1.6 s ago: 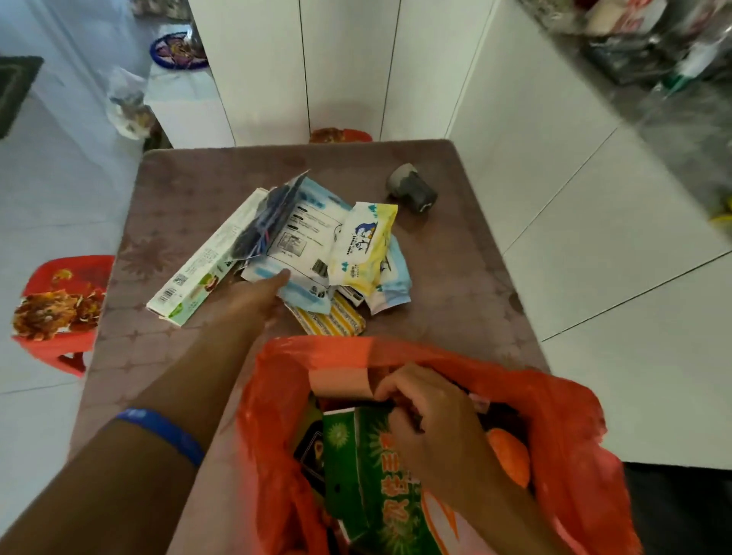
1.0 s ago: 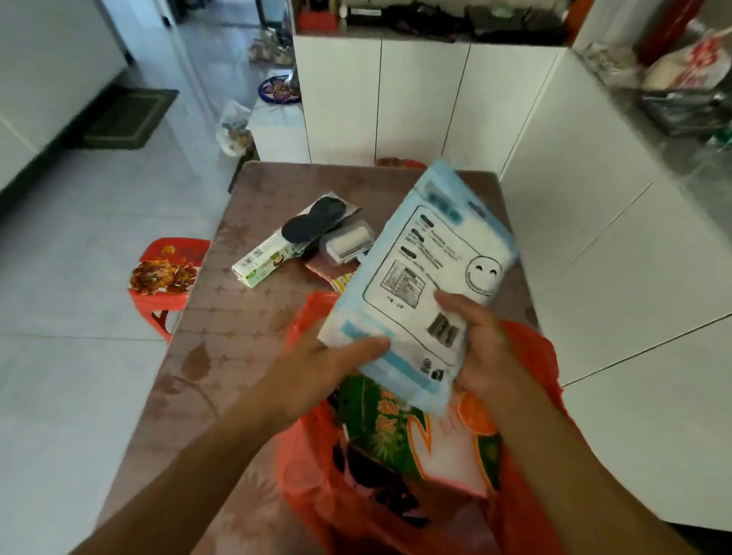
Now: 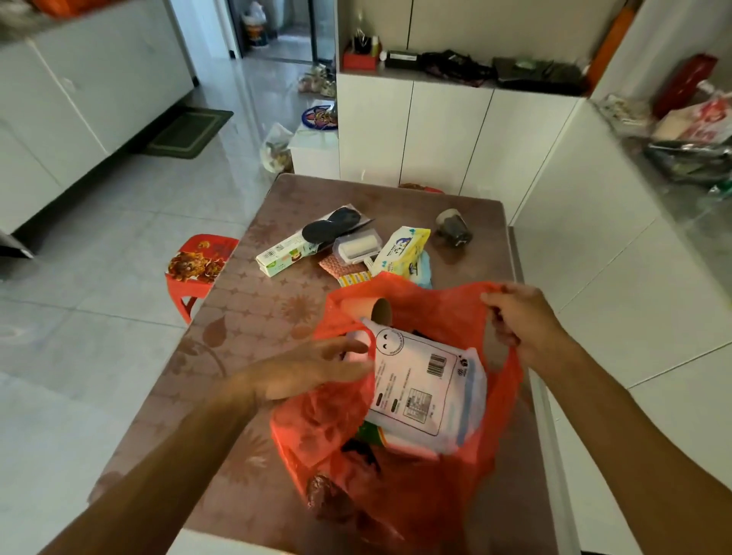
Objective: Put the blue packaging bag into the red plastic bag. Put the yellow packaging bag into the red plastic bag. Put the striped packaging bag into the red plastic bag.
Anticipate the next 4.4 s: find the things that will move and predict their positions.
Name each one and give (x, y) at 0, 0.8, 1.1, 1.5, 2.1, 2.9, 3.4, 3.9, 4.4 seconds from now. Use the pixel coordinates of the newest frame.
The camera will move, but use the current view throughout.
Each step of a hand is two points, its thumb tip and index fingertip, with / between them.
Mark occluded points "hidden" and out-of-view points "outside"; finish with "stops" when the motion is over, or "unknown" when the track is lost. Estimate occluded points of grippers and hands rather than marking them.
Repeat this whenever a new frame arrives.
red plastic bag: (395, 406) (387, 424) stops
yellow wet wipe pack: (400, 252) (400, 252) (399, 250) (400, 258) (371, 314) (380, 378) stops
yellow striped pack: (355, 278) (355, 278) (355, 278) (355, 278) (355, 278) (355, 278) (364, 298) (337, 231) (413, 346)
blue wet wipe pack: (421, 270) (421, 270) (421, 270) (421, 270) (421, 270) (421, 270) (409, 275) (444, 233) (489, 266)
left hand: (385, 367)/(385, 353) (366, 272)/(370, 245) (347, 268)/(354, 254) (348, 274)/(351, 264) (277, 382)/(296, 334) (321, 253)/(330, 247) (359, 299)/(355, 300) (334, 235)/(336, 225) (365, 363)/(360, 304)
right hand: (485, 293)/(481, 288) (395, 268)/(393, 253) (392, 251)/(411, 255) (385, 251)/(396, 258) (375, 334)/(379, 309) (362, 298)/(358, 299) (394, 276)/(416, 270) (431, 228)/(436, 218) (490, 281)/(469, 260)

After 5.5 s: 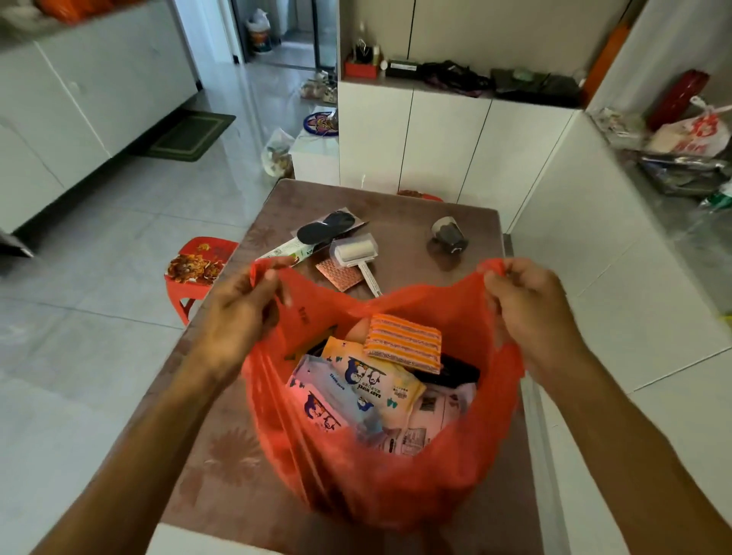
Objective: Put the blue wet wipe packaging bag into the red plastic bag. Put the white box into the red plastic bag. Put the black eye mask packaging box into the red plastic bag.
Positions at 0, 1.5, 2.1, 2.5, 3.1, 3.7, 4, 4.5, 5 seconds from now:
red plastic bag: (383, 406) (381, 412) (381, 412) (381, 412) (381, 412) (381, 412) (381, 412) (398, 413) (382, 357)
long white box: (292, 251) (299, 259) (264, 222) (291, 270) (341, 357) (347, 320) stops
black eye mask package: (327, 227) (322, 226) (333, 148) (489, 179) (460, 262) (410, 373) (392, 365) (381, 355) (381, 355)
left hand: (271, 269)/(295, 262) (285, 273)/(279, 257) (242, 266)/(225, 243) unknown
right hand: (485, 273)/(472, 273) (328, 248)/(320, 235) (347, 147)/(348, 150) (493, 168)/(500, 161) (471, 248)/(475, 235) (430, 341)/(423, 330) (400, 327)/(401, 320) (471, 375)/(478, 385) (541, 204)/(551, 233)

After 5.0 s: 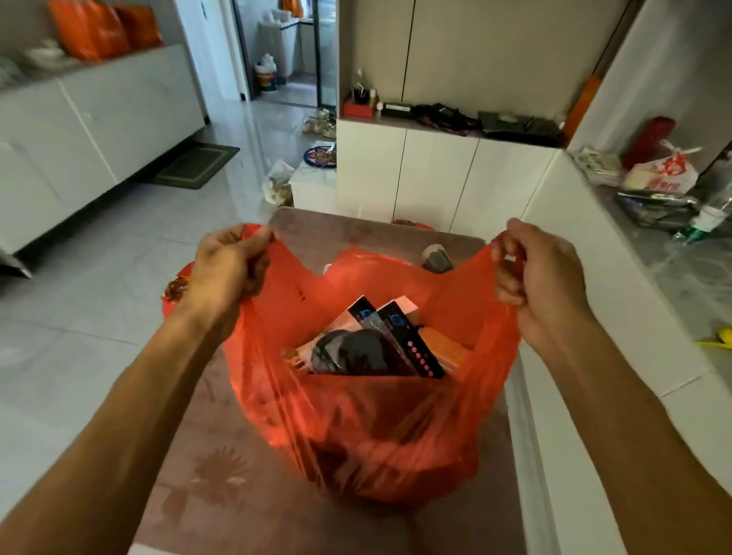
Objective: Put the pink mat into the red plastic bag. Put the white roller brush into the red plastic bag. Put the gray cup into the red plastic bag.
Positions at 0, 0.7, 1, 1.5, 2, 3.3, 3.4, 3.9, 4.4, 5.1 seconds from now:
red plastic bag: (372, 378) (395, 410) stops
pink woven mat: (332, 296) (332, 296) (332, 296) (331, 304) (323, 208) hidden hidden hidden hidden hidden
white lint roller brush: (348, 275) (348, 275) (348, 275) (341, 274) (420, 212) (381, 344) stops
gray cup: (436, 259) (436, 259) (436, 259) (436, 259) hidden (431, 243) (431, 246) (431, 262) (406, 237) (311, 358)
left hand: (265, 229)/(277, 242) (268, 222)/(274, 236) (319, 274)/(321, 271) (324, 300)/(313, 301) (299, 217)/(286, 193) (392, 272)/(388, 256) (389, 272)/(386, 263) (375, 295)/(381, 275) (374, 273)/(380, 263) (258, 292)/(267, 287)
right hand: (502, 229)/(509, 253) (381, 240)/(394, 230) (356, 272)/(355, 272) (361, 295)/(364, 295) (422, 266)/(418, 260) (424, 241)/(435, 235) (423, 241)/(443, 237) (421, 277)/(444, 262) (399, 244)/(427, 244) (340, 389)/(328, 355)

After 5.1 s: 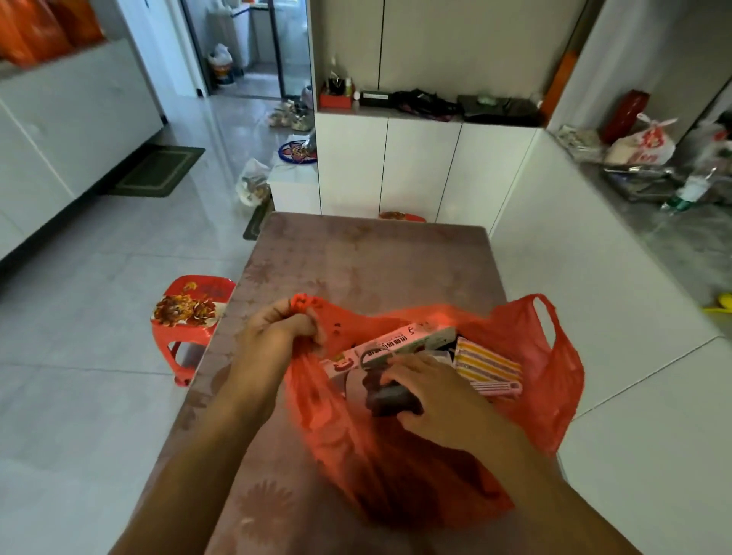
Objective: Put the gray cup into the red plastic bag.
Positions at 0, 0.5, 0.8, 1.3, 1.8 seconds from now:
red plastic bag: (429, 412) (425, 398) (404, 369) (405, 287) (406, 284)
left hand: (314, 327)/(327, 321) (367, 271)/(371, 286) (335, 187)/(338, 195) (345, 177)/(346, 183) (322, 160)/(332, 159)
right hand: (404, 415)/(384, 379) (533, 295)/(527, 304) (512, 186)/(499, 183) (512, 189)/(504, 183) (528, 160)/(528, 136)

